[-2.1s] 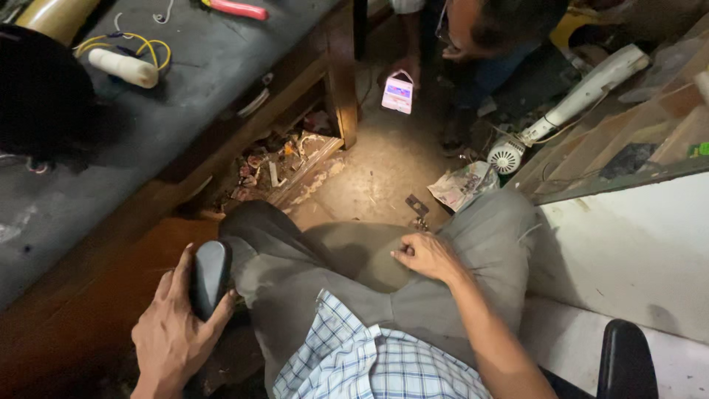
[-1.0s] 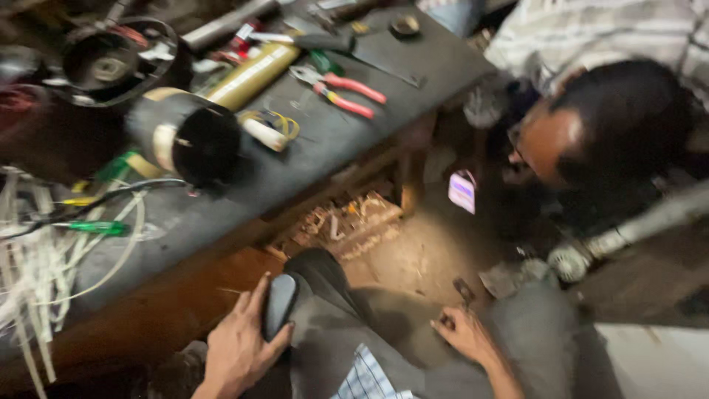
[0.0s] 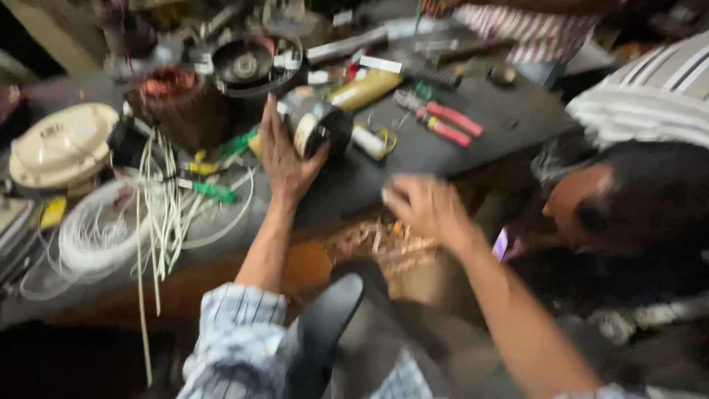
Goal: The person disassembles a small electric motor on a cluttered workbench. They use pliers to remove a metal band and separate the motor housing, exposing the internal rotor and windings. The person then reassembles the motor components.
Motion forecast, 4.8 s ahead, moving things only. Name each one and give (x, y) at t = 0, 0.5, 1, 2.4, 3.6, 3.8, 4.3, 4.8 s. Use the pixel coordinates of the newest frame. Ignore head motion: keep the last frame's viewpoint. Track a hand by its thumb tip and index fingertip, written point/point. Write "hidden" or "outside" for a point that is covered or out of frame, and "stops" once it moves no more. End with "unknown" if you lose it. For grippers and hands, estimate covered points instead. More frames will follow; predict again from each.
right hand: (386, 192)/(392, 187) (314, 126)/(329, 124) (316, 131)/(322, 154) (325, 136)/(343, 128) (330, 136)/(348, 122) (328, 128)/(346, 135) (329, 130)/(343, 132) (330, 132)/(349, 129)

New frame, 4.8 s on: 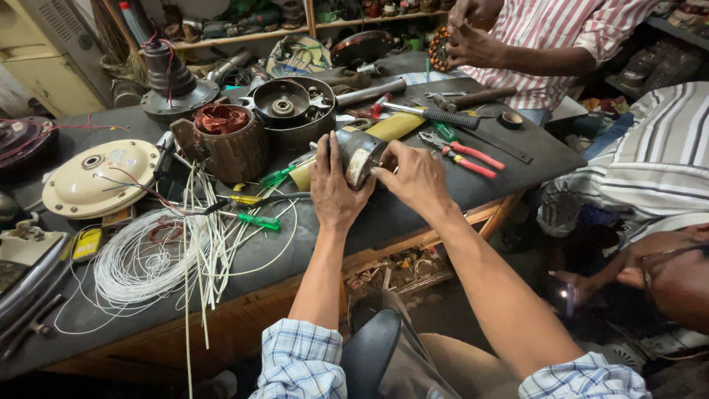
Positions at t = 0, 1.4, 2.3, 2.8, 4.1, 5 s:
right hand: (374, 167)/(389, 164) (379, 158)/(383, 163) (379, 165)/(386, 162) (378, 163)/(383, 165) (368, 165)/(377, 154) (428, 171)/(434, 163)

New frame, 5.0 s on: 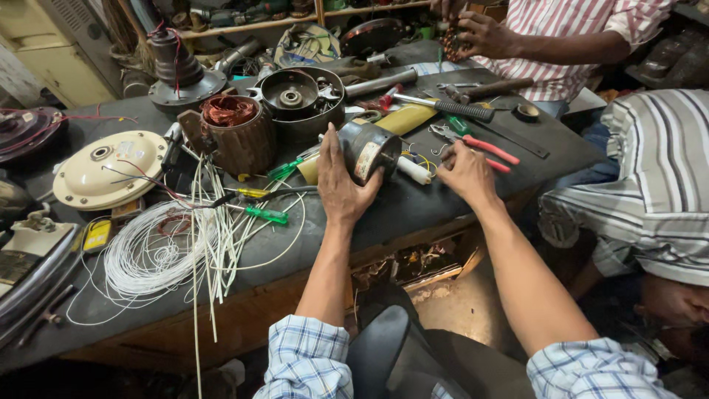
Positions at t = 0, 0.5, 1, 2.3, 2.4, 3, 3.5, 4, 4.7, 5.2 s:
red-handled pliers: (471, 146) (471, 146) (471, 146) (486, 158) (488, 162) (426, 242) (421, 223) (417, 214) (416, 229) (421, 223)
right hand: (439, 163)/(446, 155) (382, 195)/(397, 189) (386, 193)/(392, 186) (496, 170)/(508, 174) (508, 167)/(502, 177) (459, 278)/(439, 265) (454, 255)/(435, 248) (445, 256)/(429, 247) (449, 235)/(431, 246) (450, 262)/(433, 255)

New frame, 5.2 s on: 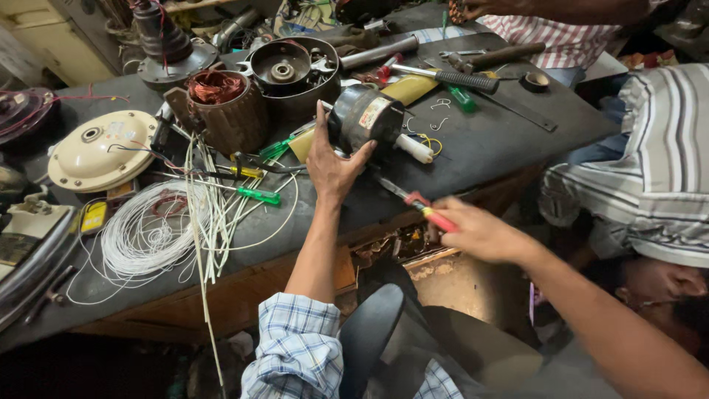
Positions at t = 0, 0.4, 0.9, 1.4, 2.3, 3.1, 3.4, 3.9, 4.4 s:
red-handled pliers: (417, 202) (484, 151) stops
left hand: (375, 144)/(315, 102) (375, 145)/(320, 102) (377, 145)/(321, 103) (376, 144)/(321, 100) (376, 144)/(321, 100) (381, 143)/(326, 101) stops
right hand: (445, 241)/(429, 233) (489, 184)/(486, 176) (384, 166)/(394, 170) (377, 160)/(392, 161) (381, 165)/(397, 161) (382, 162)/(395, 163) (389, 154)/(397, 158) (386, 165)/(397, 160) (383, 159)/(397, 161)

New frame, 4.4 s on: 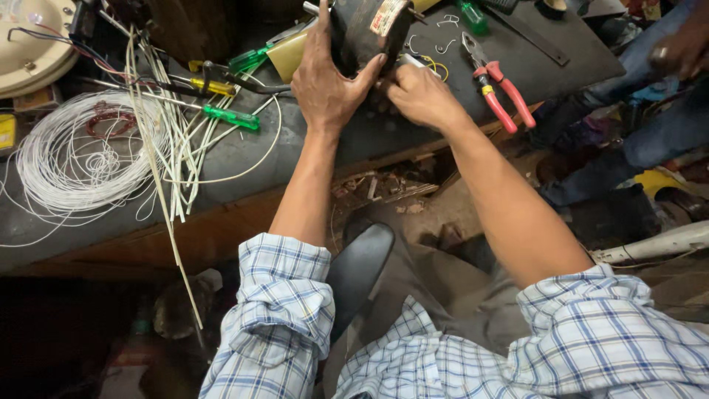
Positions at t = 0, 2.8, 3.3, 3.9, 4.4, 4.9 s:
red-handled pliers: (492, 80) (492, 80) (492, 80) (492, 80) (483, 99) (419, 171)
small black electric motor: (370, 29) hidden hidden (340, 63) (359, 44) (352, 38)
right hand: (380, 83)/(395, 87) (352, 167)/(345, 150) (340, 130)/(330, 103) (389, 127)/(394, 112) (482, 128)/(497, 104) (461, 195)/(421, 170)

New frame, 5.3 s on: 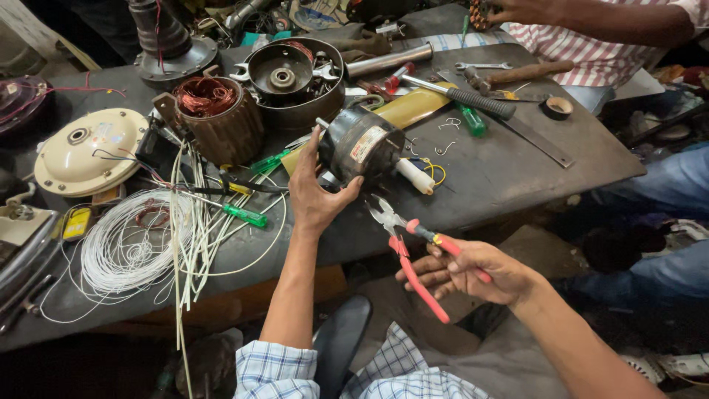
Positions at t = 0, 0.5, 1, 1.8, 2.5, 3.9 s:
red-handled pliers: (410, 244) (403, 236) (411, 229) (405, 235) (411, 252) (435, 257)
right hand: (452, 265)/(435, 255) (447, 259)/(431, 253) (431, 275)/(425, 259) (456, 255)/(439, 253) (452, 280)/(430, 274) (471, 291)/(448, 273)

